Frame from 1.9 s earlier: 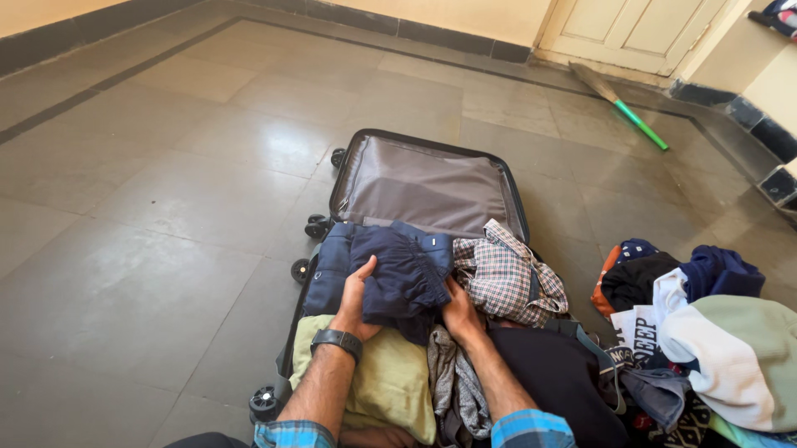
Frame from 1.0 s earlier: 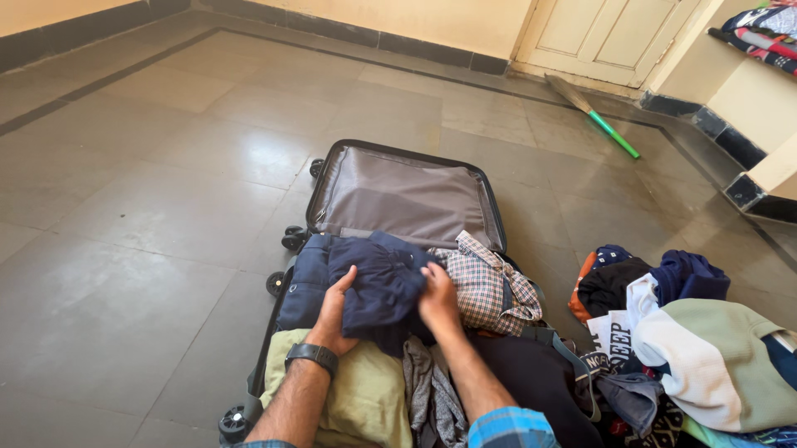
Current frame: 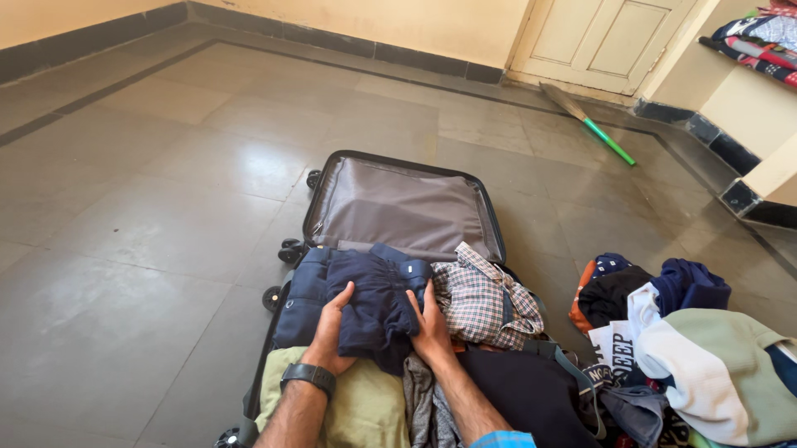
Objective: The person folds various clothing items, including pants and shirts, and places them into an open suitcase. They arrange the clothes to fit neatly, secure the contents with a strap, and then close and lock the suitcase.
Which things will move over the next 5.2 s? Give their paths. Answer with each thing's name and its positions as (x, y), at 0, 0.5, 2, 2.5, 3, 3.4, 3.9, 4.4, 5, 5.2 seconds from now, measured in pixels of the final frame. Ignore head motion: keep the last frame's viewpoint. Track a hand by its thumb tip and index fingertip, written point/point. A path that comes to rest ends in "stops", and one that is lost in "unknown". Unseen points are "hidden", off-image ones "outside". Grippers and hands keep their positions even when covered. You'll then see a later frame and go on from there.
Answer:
dark navy folded garment: (374, 305) (378, 306) (389, 301) (396, 294) (392, 293) (411, 313) (423, 325) (403, 317) (471, 269) (434, 261)
left hand: (352, 283)/(382, 292) (358, 284)/(387, 291) (367, 281)/(394, 287) (365, 269)/(398, 269) (371, 269)/(395, 273) (400, 298)/(407, 296) (413, 309)/(420, 309) (405, 310)/(414, 315) (415, 349)/(402, 314) (413, 350)/(401, 315)
right hand: (409, 294)/(429, 278) (415, 294)/(413, 285) (418, 296)/(408, 291) (438, 288)/(432, 285) (444, 299)/(432, 292) (449, 327)/(451, 302) (433, 354)/(440, 315) (412, 375)/(440, 303) (460, 292)/(486, 260) (437, 284)/(443, 247)

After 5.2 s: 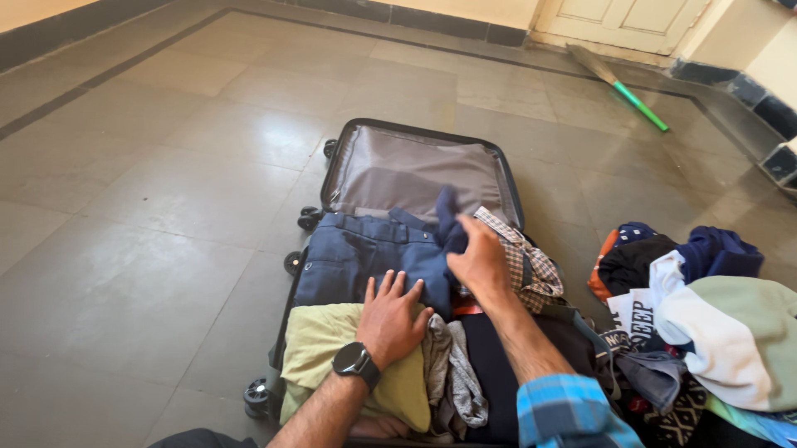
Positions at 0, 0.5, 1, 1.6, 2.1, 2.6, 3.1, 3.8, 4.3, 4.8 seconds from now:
dark navy folded garment: (451, 227) (448, 238) (448, 248) (453, 266) (449, 265) (447, 260) (448, 263) (458, 273) (454, 259) (458, 254)
right hand: (453, 249)/(460, 213) (452, 283)/(450, 247) (456, 283)/(454, 273) (456, 284)/(447, 244) (461, 298)/(443, 256) (456, 300)/(438, 255) (450, 287)/(440, 253) (476, 293)/(462, 266) (452, 283)/(448, 284) (390, 243)/(401, 222)

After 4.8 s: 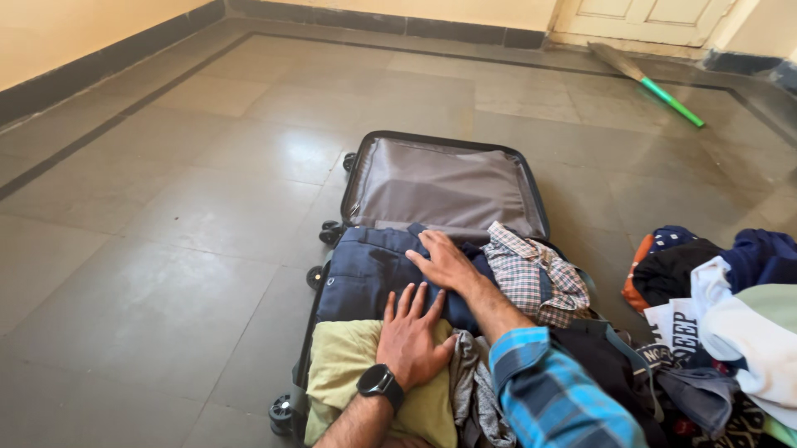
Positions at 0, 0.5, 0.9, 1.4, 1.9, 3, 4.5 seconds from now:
dark navy folded garment: (477, 265) (477, 265) (477, 265) (479, 287) (473, 280) (473, 271) (473, 281)
right hand: (410, 255)/(421, 233) (405, 244)/(427, 242) (406, 263)/(418, 250) (461, 264)/(468, 254) (478, 308)/(470, 259) (473, 305)/(462, 248) (498, 315)/(455, 263)

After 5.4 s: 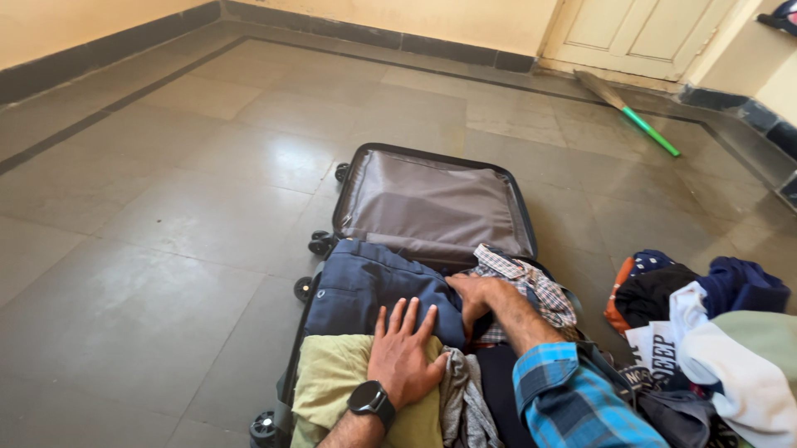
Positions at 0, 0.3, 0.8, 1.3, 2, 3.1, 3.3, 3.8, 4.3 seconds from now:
dark navy folded garment: (458, 305) (457, 300) (462, 288) stops
left hand: (448, 355)/(431, 305) (447, 359)/(434, 304) (391, 317)/(358, 277) (396, 314)/(345, 264) (397, 309)/(340, 262) (372, 265)/(347, 271) (361, 266)/(347, 278) (359, 265)/(344, 265) (358, 265)/(341, 275)
right hand: (471, 341)/(449, 277) (466, 328)/(447, 270) (389, 287)/(392, 255) (384, 284)/(413, 260) (400, 285)/(428, 258) (398, 293)/(430, 266) (398, 293)/(429, 266) (406, 297)/(429, 263) (412, 300)/(430, 271)

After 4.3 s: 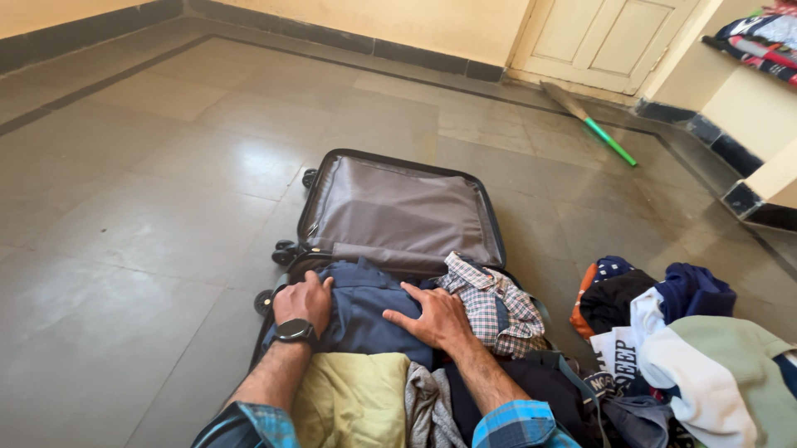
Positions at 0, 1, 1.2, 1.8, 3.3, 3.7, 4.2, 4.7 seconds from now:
left hand: (330, 279)/(312, 288) (329, 280)/(312, 286) (328, 281)/(312, 287) (328, 280)/(317, 291) (330, 293)/(307, 264) (330, 293)/(318, 272) (402, 361)/(387, 316) (401, 365)/(386, 319)
right hand: (387, 316)/(405, 284) (393, 299)/(427, 290) (394, 299)/(426, 291) (392, 304)/(423, 291) (435, 337)/(424, 295) (492, 298)/(516, 271) (489, 295)/(503, 287) (481, 301)/(503, 283)

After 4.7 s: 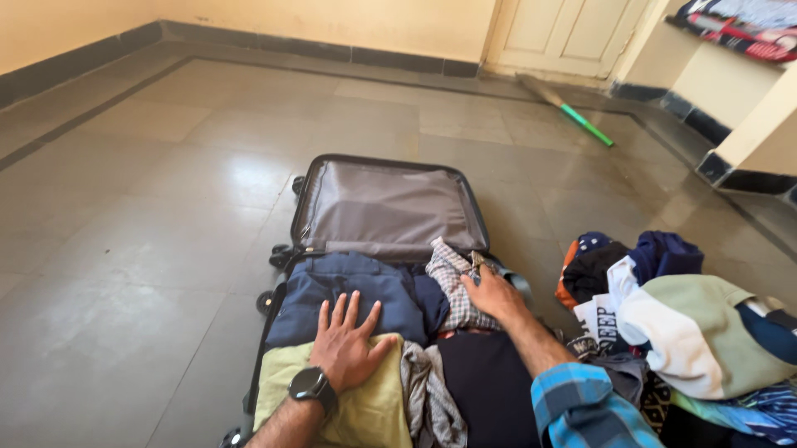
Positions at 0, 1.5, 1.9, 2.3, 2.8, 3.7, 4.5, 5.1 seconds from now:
right hand: (464, 280)/(484, 262) (429, 270)/(448, 267) (424, 276)/(444, 274) (430, 280)/(449, 260) (438, 286)/(454, 267) (440, 270)/(458, 262) (436, 280)/(456, 264) (436, 285)/(457, 254)

